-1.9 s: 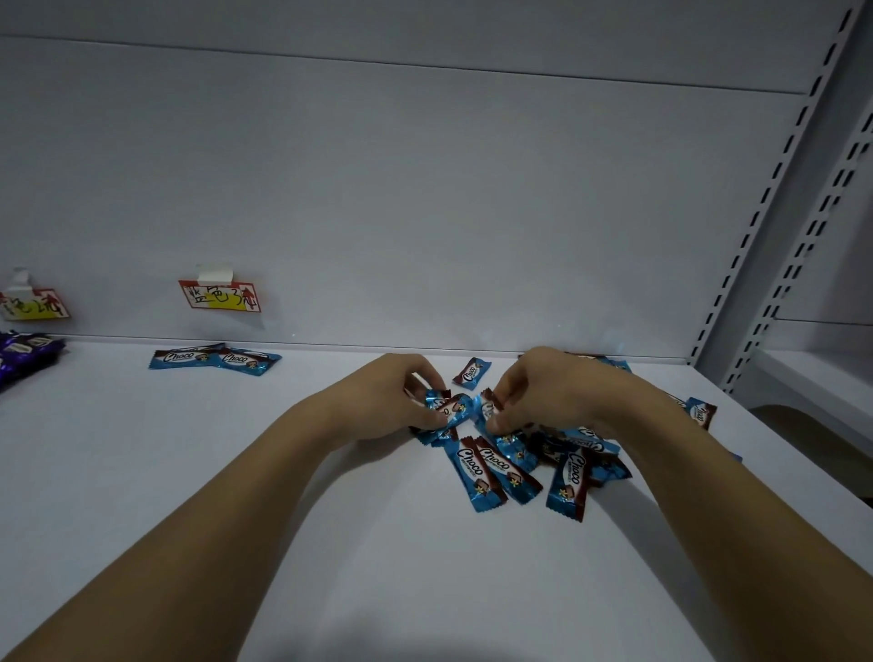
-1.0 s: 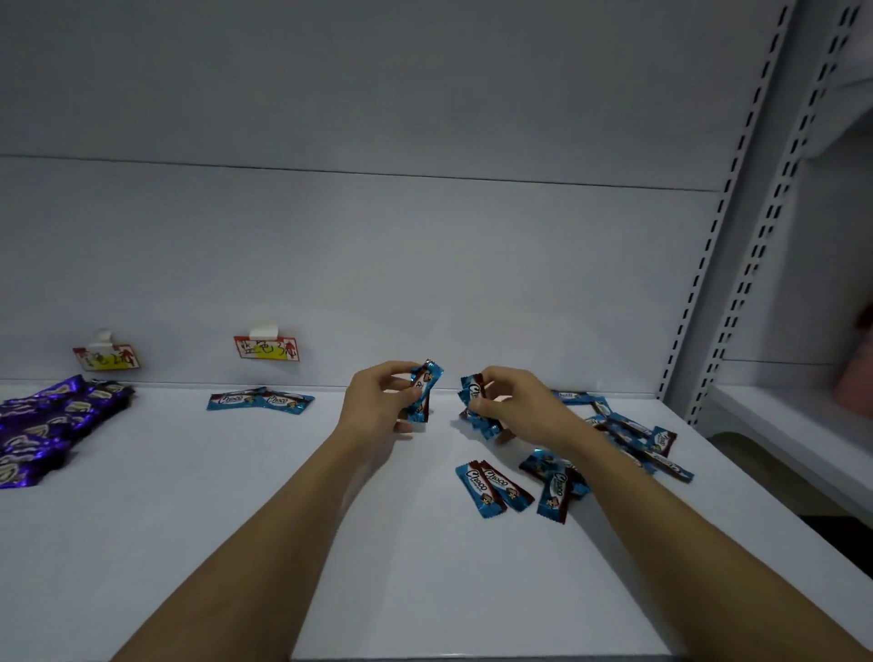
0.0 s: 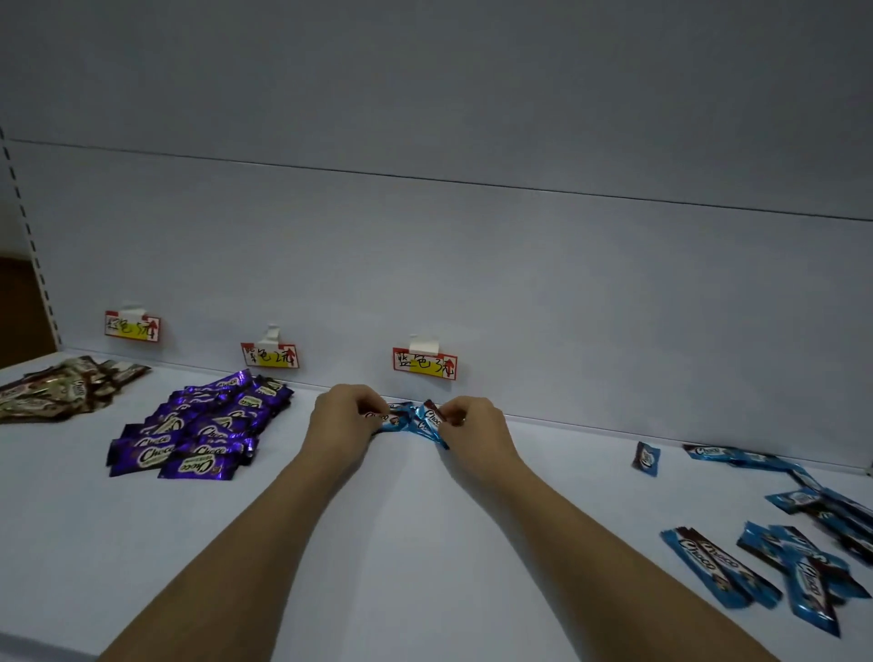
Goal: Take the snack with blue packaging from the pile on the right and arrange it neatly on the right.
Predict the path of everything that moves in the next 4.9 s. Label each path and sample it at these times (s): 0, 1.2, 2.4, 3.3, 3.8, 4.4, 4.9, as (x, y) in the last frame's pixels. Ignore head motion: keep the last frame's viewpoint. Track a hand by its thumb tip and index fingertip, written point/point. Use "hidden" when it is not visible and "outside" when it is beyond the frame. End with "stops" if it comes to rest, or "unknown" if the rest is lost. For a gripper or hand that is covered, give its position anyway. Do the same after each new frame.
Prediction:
blue Choco snack packets: (705, 566) (705, 566) (694, 575) (721, 542) (713, 543) (671, 457) (661, 443)
blue Choco snack packets: hidden hidden hidden (775, 467) (741, 482) (744, 449) (754, 447)
left hand: (379, 419)/(387, 412) (554, 448)/(542, 422) (716, 563)/(723, 514) (710, 539)/(719, 530) (705, 538)/(705, 523) (667, 462)/(665, 450) (664, 451)/(669, 441)
right hand: (444, 427)/(430, 420) (596, 448)/(586, 456) (749, 474)/(739, 473) (765, 463)/(770, 455) (732, 466)/(741, 475) (735, 452)/(738, 443) (748, 452)/(743, 445)

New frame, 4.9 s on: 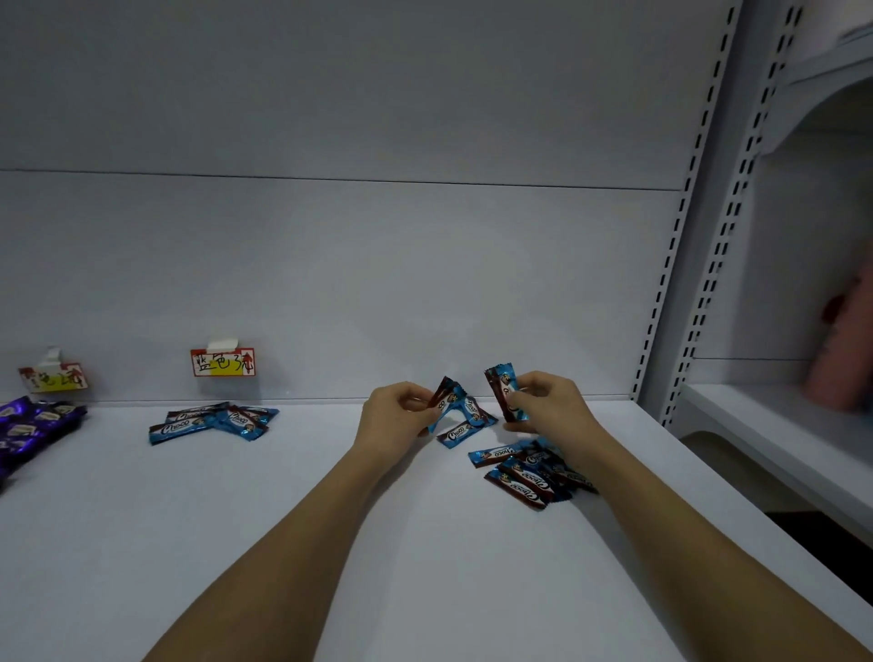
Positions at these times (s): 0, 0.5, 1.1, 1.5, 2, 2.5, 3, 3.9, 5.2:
blue Choco snack packets: (443, 401) (305, 397) (188, 428) (187, 432) (187, 433) (163, 442) stops
blue Choco snack packets: (506, 392) (373, 397) (222, 428) (226, 427) stops
blue Choco snack packets: (448, 406) (448, 406) (448, 406) (448, 406) (448, 406) (448, 406) (423, 404) (418, 400) (423, 407)
blue Choco snack packets: hidden hidden hidden hidden hidden hidden (466, 410) (500, 392) (462, 412)
left hand: (440, 408)/(439, 399) (290, 413)/(285, 396) (162, 442)/(162, 422) (167, 433)/(171, 411) (182, 426)/(187, 409) (273, 417)/(264, 399) (421, 412)/(423, 399) (413, 406)/(418, 400) (427, 410)/(427, 395)
right hand: (506, 397)/(501, 392) (379, 399)/(373, 388) (239, 432)/(231, 422) (246, 415)/(241, 413) (250, 412)/(251, 412) (306, 418)/(312, 422) (472, 399)/(474, 404) (510, 389)/(506, 392) (468, 413)/(469, 404)

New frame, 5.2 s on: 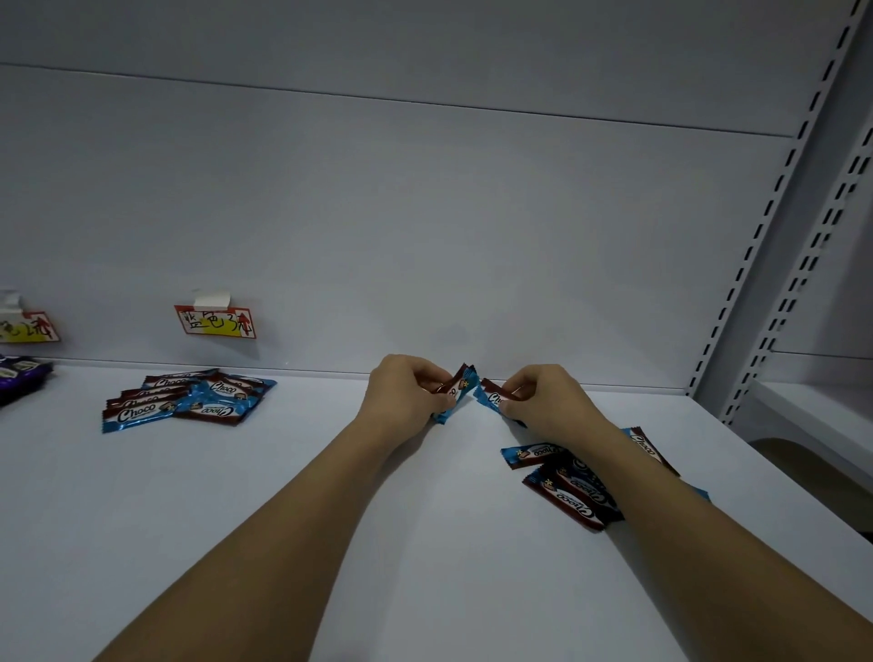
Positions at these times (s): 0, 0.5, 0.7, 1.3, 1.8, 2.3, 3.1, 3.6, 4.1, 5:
blue Choco snack packets: (456, 392) (447, 388) (448, 386) (270, 383) (145, 407) (155, 419) (139, 404) (131, 422) stops
blue Choco snack packets: (494, 399) (498, 392) (502, 383) (372, 398) (232, 412) (223, 416) (220, 417) (202, 419) stops
left hand: (452, 393)/(452, 376) (448, 394)/(444, 378) (453, 394)/(447, 376) (260, 402)/(252, 379) (120, 423)/(110, 397) (131, 415)/(137, 394) (129, 398)/(140, 376) (339, 413)/(336, 385) (556, 430)/(552, 433) (570, 496)/(573, 480)
right hand: (498, 400)/(499, 389) (503, 390)/(500, 383) (506, 381)/(506, 373) (371, 405)/(364, 395) (224, 418)/(219, 405) (210, 403)/(213, 397) (242, 389)/(235, 403) (370, 406)/(363, 421) (606, 433)/(606, 438) (606, 442)/(608, 436)

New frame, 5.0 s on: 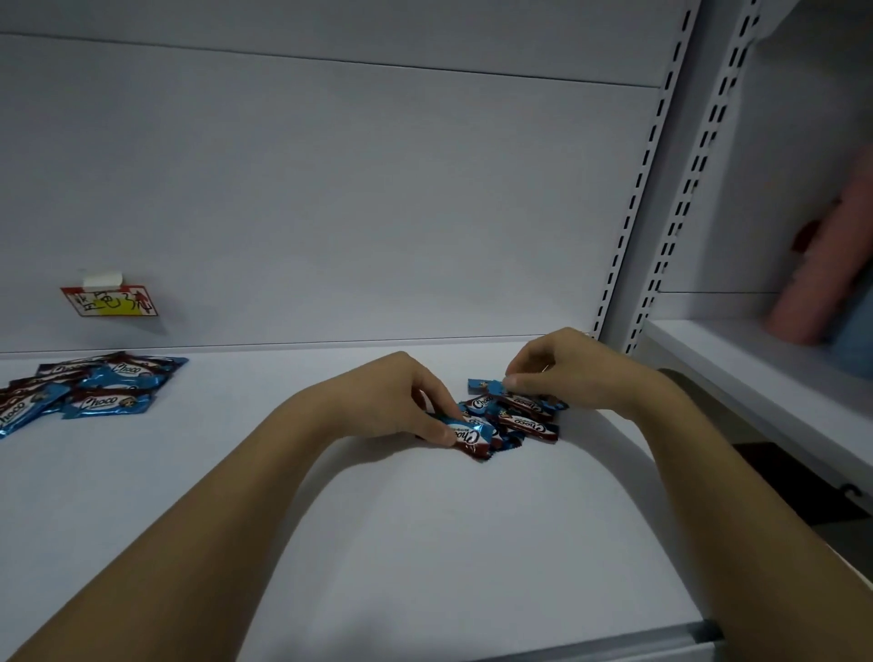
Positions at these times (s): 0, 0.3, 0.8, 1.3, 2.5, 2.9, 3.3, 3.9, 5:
blue Choco snack packets: (467, 435) (460, 437) (439, 404) (274, 379) (72, 408) (77, 399) (32, 413) stops
blue Choco snack packets: (516, 396) (510, 397) (509, 366) (346, 380) (109, 409) (101, 410) stops
blue Choco snack packets: hidden hidden hidden hidden (432, 391) (432, 391) (435, 391) (439, 391) (481, 372)
left hand: (462, 433)/(466, 420) (455, 438)/(462, 418) (430, 415)/(428, 400) (236, 393)/(244, 383) outside (11, 404)/(22, 371) (318, 378)/(322, 358) (437, 375)/(421, 373) (457, 368)/(469, 372)
right hand: (501, 383)/(505, 379) (509, 403)/(504, 386) (503, 365)/(501, 360) (347, 390)/(335, 372) (147, 374)/(135, 380) (123, 383)/(133, 388) (352, 362)/(344, 370) (528, 383)/(562, 392) (502, 380)/(502, 376)

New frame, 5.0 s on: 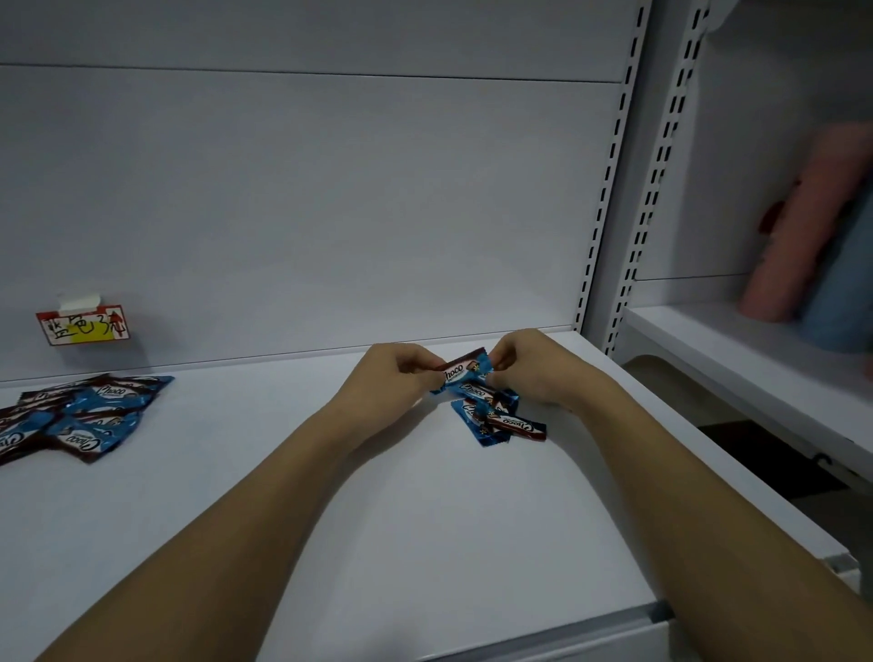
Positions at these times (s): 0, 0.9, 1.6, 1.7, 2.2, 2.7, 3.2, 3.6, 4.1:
blue Choco snack packets: (462, 370) (507, 403) (242, 374) (154, 384) outside outside outside outside outside
blue Choco snack packets: hidden (507, 355) (328, 369) (259, 390) (67, 444) (77, 457) (68, 463) (61, 468) (61, 468)
blue Choco snack packet: hidden hidden hidden (462, 395) (462, 395) (462, 395) (462, 395) (462, 395) (485, 374)
left hand: (441, 368)/(452, 370) (489, 409)/(478, 404) (230, 385)/(230, 374) (140, 397)/(139, 384) outside outside (78, 435)/(87, 394) (386, 412)/(399, 398) (466, 410)/(485, 399)
right hand: (486, 377)/(487, 373) (509, 356)/(511, 346) (342, 372)/(329, 367) (272, 390)/(258, 386) (82, 441)/(79, 433) (119, 407)/(115, 406) (143, 418)/(160, 410) (440, 360)/(438, 362) (468, 368)/(481, 364)

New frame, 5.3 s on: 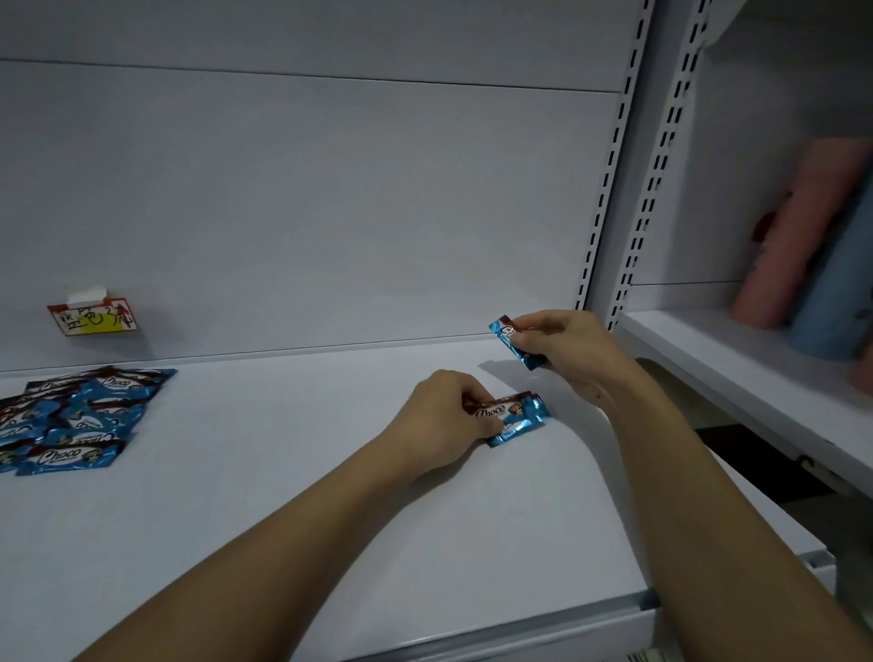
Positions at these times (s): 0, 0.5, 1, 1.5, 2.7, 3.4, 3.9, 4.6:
blue Choco snack packets: (510, 415) (438, 388) (225, 447) hidden hidden hidden hidden hidden
blue Choco snack packet: (517, 343) (452, 373) (243, 422) (3, 441) hidden hidden hidden hidden
stack of blue Choco snack packets: (79, 416) (79, 416) (79, 416) (58, 412) (383, 389) (373, 390) stops
left hand: (499, 416)/(495, 410) (442, 393)/(439, 380) (231, 403)/(229, 378) outside (389, 414)/(377, 356) (319, 423)/(324, 407) (312, 402)/(314, 395) (320, 399)/(319, 395)
right hand: (509, 337)/(510, 324) (445, 375)/(442, 363) (243, 422)/(232, 410) outside/(13, 432) (361, 382)/(359, 356) (359, 408)/(359, 396) (366, 422)/(367, 414) (375, 421)/(376, 410)

